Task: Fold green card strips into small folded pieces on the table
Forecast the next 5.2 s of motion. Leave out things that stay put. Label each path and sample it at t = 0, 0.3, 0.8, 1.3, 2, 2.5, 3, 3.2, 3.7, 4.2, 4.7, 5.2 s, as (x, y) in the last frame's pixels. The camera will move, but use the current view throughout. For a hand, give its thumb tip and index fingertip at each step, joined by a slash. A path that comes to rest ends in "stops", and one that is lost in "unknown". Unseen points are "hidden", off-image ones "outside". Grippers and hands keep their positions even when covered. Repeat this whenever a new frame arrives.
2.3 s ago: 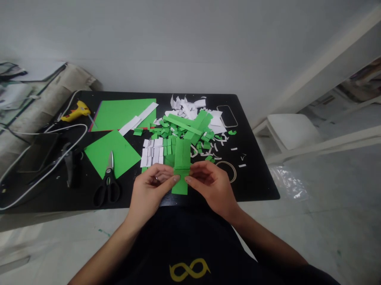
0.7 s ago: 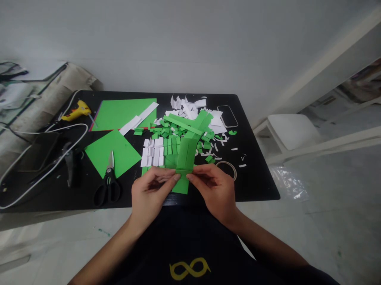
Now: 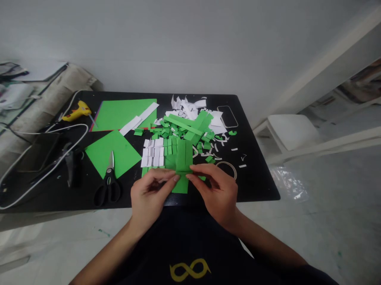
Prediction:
green card strip: (183, 169) (183, 170) (184, 171) (184, 171) (183, 171) (182, 171) (183, 173) (183, 174) (183, 174) (182, 178) stops
left hand: (176, 178)/(174, 176) (177, 178)/(175, 178) (177, 180)/(175, 179) (177, 181)/(177, 181) (178, 181)/(177, 182) (178, 181)/(178, 182) (177, 179)/(174, 180) (176, 178)/(173, 180) (177, 179)/(174, 180) (177, 179)/(174, 180) (178, 180)/(177, 181) (177, 177)/(181, 173)
right hand: (189, 175)/(189, 169) (184, 178)/(186, 168) (183, 177)/(185, 172) (183, 178)/(181, 172) (185, 177)/(181, 174) (185, 176)/(181, 175) (186, 175)/(185, 167) (187, 174)/(186, 170) (188, 175)/(186, 173) (188, 174)/(187, 174) (186, 175)/(183, 174) (186, 171)/(186, 169)

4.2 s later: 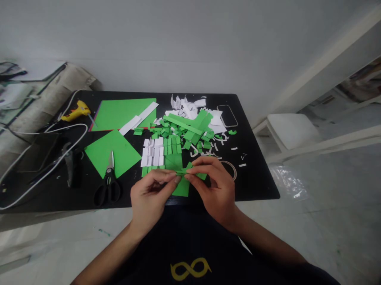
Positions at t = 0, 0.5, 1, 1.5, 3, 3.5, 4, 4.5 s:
left hand: (177, 178)/(173, 179) (178, 179)/(177, 180) (177, 176)/(181, 172) (174, 172)/(176, 167) (178, 176)/(181, 172) (177, 178)/(182, 172) (173, 174)/(175, 170) (173, 174)/(177, 170)
right hand: (188, 174)/(187, 174) (186, 174)/(183, 173) (186, 171)/(186, 169) (181, 183)/(185, 174) (181, 178)/(184, 172) (186, 170)/(186, 170) (193, 163)/(193, 162) (194, 161)/(191, 159)

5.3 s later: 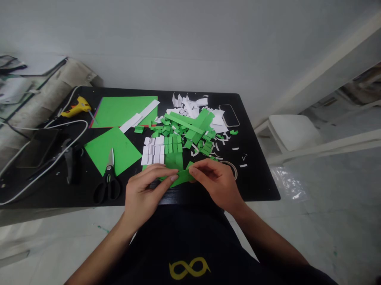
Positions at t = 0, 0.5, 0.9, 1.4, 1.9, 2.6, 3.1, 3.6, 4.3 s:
green card strip: (182, 176) (180, 175) (179, 178) (176, 186) (177, 195) (177, 184) (185, 177) (181, 184) (180, 182)
left hand: (174, 176)/(178, 175) (169, 175)/(173, 174) (169, 178)/(172, 176) (179, 185)/(179, 183) (179, 181)/(179, 187) (174, 170)/(173, 174) (173, 182)/(179, 177) (179, 182)/(176, 175) (176, 182)/(176, 176)
right hand: (186, 172)/(188, 170) (195, 167)/(191, 167) (185, 175)/(190, 173) (184, 185)/(184, 188) (184, 189)/(185, 192) (179, 182)/(184, 178) (191, 167)/(193, 165) (192, 168)/(191, 162) (193, 169)/(187, 161)

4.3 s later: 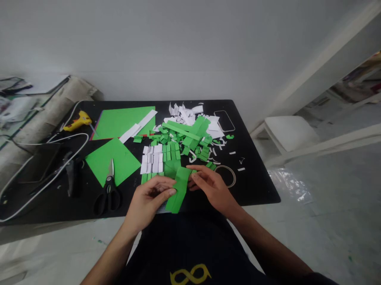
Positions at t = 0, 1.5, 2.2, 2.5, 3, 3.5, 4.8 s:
green card strip: (179, 189) (184, 180) (183, 179) (181, 182) (185, 180) (186, 174) (183, 179)
left hand: (174, 189)/(174, 184) (174, 190)/(171, 182) (174, 188)/(172, 181) (176, 183)/(173, 176) (175, 180)/(175, 176) (182, 192)/(181, 185) (179, 186)/(172, 185)
right hand: (190, 175)/(185, 168) (189, 181)/(188, 169) (187, 190)/(182, 176) (186, 191)/(180, 179) (193, 184)/(184, 176) (192, 181)/(187, 171) (184, 188)/(186, 182)

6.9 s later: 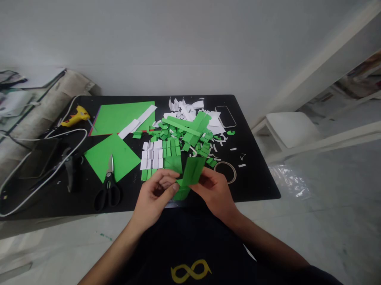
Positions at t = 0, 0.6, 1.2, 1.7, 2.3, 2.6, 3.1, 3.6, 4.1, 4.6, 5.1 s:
green card strip: (188, 178) (183, 174) (183, 175) (182, 174) (181, 175) (179, 177) stops
left hand: (179, 182)/(178, 178) (181, 188)/(181, 179) (180, 189)/(178, 176) (181, 188)/(178, 175) (177, 184)/(176, 184) (176, 182)/(170, 181) (179, 183)/(177, 188) stops
right hand: (182, 184)/(187, 180) (184, 185)/(187, 176) (185, 189)/(186, 174) (187, 185)/(186, 172) (186, 186)/(182, 179) (182, 189)/(182, 182) (180, 189)/(191, 177) (181, 187)/(190, 176) (180, 186)/(187, 179) (180, 187)/(184, 179) (178, 189)/(184, 183)

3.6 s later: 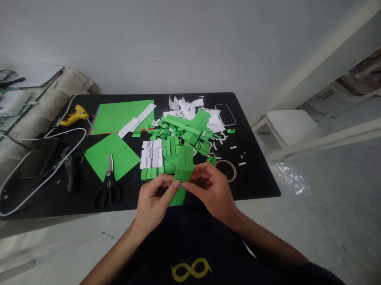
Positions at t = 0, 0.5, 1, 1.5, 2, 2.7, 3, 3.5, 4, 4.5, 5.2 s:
left hand: (179, 182)/(178, 187) (179, 181)/(180, 187) (179, 181)/(180, 187) (178, 182)/(177, 187) (177, 181)/(177, 187) (178, 182)/(177, 188) (181, 182)/(178, 189) (181, 182)/(179, 188) (179, 184)/(181, 181) (177, 179)/(176, 180) (176, 180)/(178, 179)
right hand: (180, 185)/(190, 174) (180, 185)/(187, 178) (180, 186)/(184, 178) (177, 188)/(184, 181) (178, 189)/(185, 181) (182, 187)/(189, 191) (183, 184)/(194, 192) (183, 183)/(192, 190) (193, 167)/(194, 176) (190, 171)/(188, 176) (184, 179)/(193, 175)

